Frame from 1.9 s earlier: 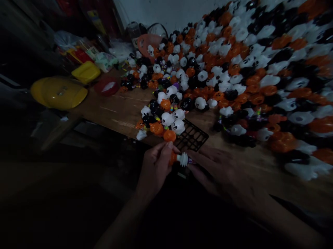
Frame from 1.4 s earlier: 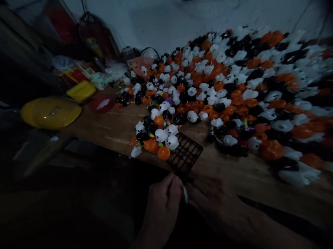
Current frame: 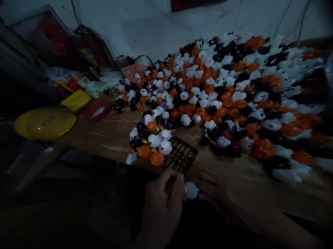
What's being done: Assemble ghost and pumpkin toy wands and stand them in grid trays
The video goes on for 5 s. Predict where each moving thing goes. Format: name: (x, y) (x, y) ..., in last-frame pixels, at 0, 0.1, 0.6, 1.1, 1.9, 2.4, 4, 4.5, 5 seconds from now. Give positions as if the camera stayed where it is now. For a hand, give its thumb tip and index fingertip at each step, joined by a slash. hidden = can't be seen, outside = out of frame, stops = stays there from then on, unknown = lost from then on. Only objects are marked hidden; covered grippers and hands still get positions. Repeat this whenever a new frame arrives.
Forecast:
orange pumpkin head: (171, 188) (178, 185) (185, 133) (186, 131) (173, 143) hidden hidden hidden hidden
wand with white ribbed collar: (191, 190) (195, 186) (181, 141) (181, 139) (180, 146) hidden hidden hidden hidden
small orange pumpkin wand: hidden hidden (121, 110) (121, 110) (121, 110) (121, 110) hidden (113, 44) (201, 135)
left hand: (184, 178)/(184, 189) (191, 181)/(185, 179) (166, 148)/(169, 137) (165, 152)/(166, 143) (165, 152)/(167, 143) (168, 145)/(171, 133) unknown
right hand: (200, 193)/(191, 187) (199, 188)/(192, 186) (180, 147)/(179, 148) (180, 146)/(177, 146) (189, 148)/(186, 149) (172, 142)/(166, 140) unknown

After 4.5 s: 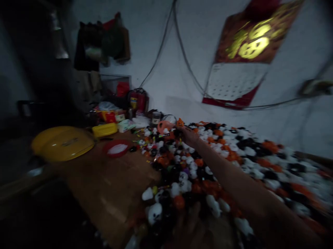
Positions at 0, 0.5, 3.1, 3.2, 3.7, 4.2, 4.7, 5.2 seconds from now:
small orange pumpkin wand: (180, 123) outside hidden hidden hidden hidden hidden hidden
left hand: (212, 246)/(212, 238) outside/(220, 237) (219, 243)/(218, 227) (218, 242)/(217, 227) (219, 243)/(218, 224) (214, 236)/(211, 228) (214, 236)/(210, 235) (213, 237)/(212, 244)
right hand: (175, 126)/(173, 128) outside unknown

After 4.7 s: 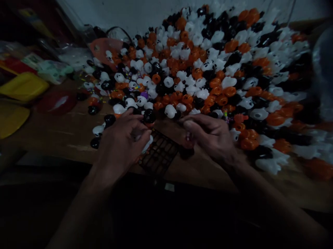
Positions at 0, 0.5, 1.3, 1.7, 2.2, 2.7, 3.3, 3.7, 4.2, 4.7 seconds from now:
black-headed wand with red collar: (188, 140) (169, 144) (160, 135) (155, 131) (153, 132) (152, 139) (153, 136) (150, 136) (146, 137) (146, 137)
small black-headed wand: hidden hidden hidden hidden hidden hidden hidden hidden (187, 131) (182, 123)
left hand: (149, 132)/(146, 133) (147, 132)/(145, 137) (144, 133)/(142, 135) (139, 136)/(140, 139) (138, 135)/(137, 139) (137, 136)/(138, 136) (155, 137)/(154, 123) (156, 138)/(154, 127) (152, 137)/(153, 124) (147, 139)/(148, 130)
right hand: (189, 125)/(184, 127) (188, 154)/(184, 151) unknown

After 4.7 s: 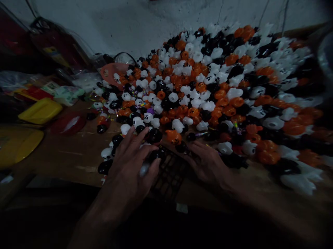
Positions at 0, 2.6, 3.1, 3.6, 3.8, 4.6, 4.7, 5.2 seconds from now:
black-headed wand with red collar: (101, 128) hidden (181, 129) (164, 140) (165, 143) (169, 149) (165, 146) (169, 143)
left hand: (157, 160)/(157, 150) (150, 146)/(158, 144) (155, 144)/(158, 141) (156, 146)/(158, 140) (156, 147)/(159, 141) (152, 147)/(157, 143) (153, 147)/(157, 144) (172, 158)/(174, 136)
right hand: (186, 155)/(181, 152) (80, 118)/(78, 117) (180, 151)/(175, 145) (171, 151)/(167, 153) (173, 154)/(168, 154) (170, 156)/(165, 153) (168, 156)/(164, 155) (168, 156)/(164, 157)

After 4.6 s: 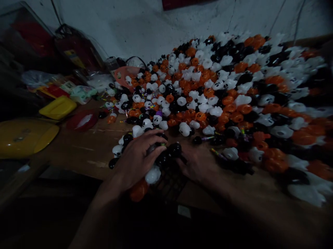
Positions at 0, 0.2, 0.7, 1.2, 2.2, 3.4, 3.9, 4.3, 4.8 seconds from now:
black-headed wand with red collar: (175, 150) (173, 148) (175, 147) (181, 144) hidden hidden hidden hidden hidden
left hand: (163, 146)/(167, 143) (164, 146)/(167, 144) (181, 158)/(183, 137) (181, 152)/(183, 136) (106, 167)/(104, 150) (123, 146)/(128, 142) (111, 140)/(124, 138) (127, 143)/(129, 134) (123, 132)/(130, 126)
right hand: (177, 156)/(173, 154) (176, 156)/(172, 155) (176, 157)/(171, 157) (175, 158)/(172, 157) (157, 142)/(149, 131) (130, 133)/(125, 135) (129, 120)/(128, 114) (127, 132)/(126, 127) (136, 124)/(138, 126)

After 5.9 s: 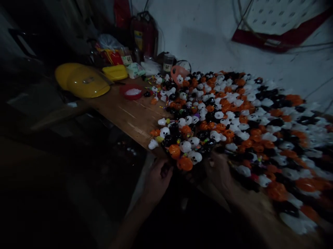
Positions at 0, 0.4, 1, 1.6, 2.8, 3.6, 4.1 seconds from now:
black grid tray: (195, 169) (192, 161) (197, 155) (198, 151) stops
white ghost wand with yellow collar: (153, 144) (153, 144) (153, 144) (149, 143) (197, 173) (218, 151) (211, 151)
left hand: (171, 168)/(172, 163) (176, 157)/(175, 150) (185, 152)/(184, 147) (153, 143)/(152, 136) (195, 165)/(197, 170) (212, 150)/(217, 141) (204, 148)/(204, 145)

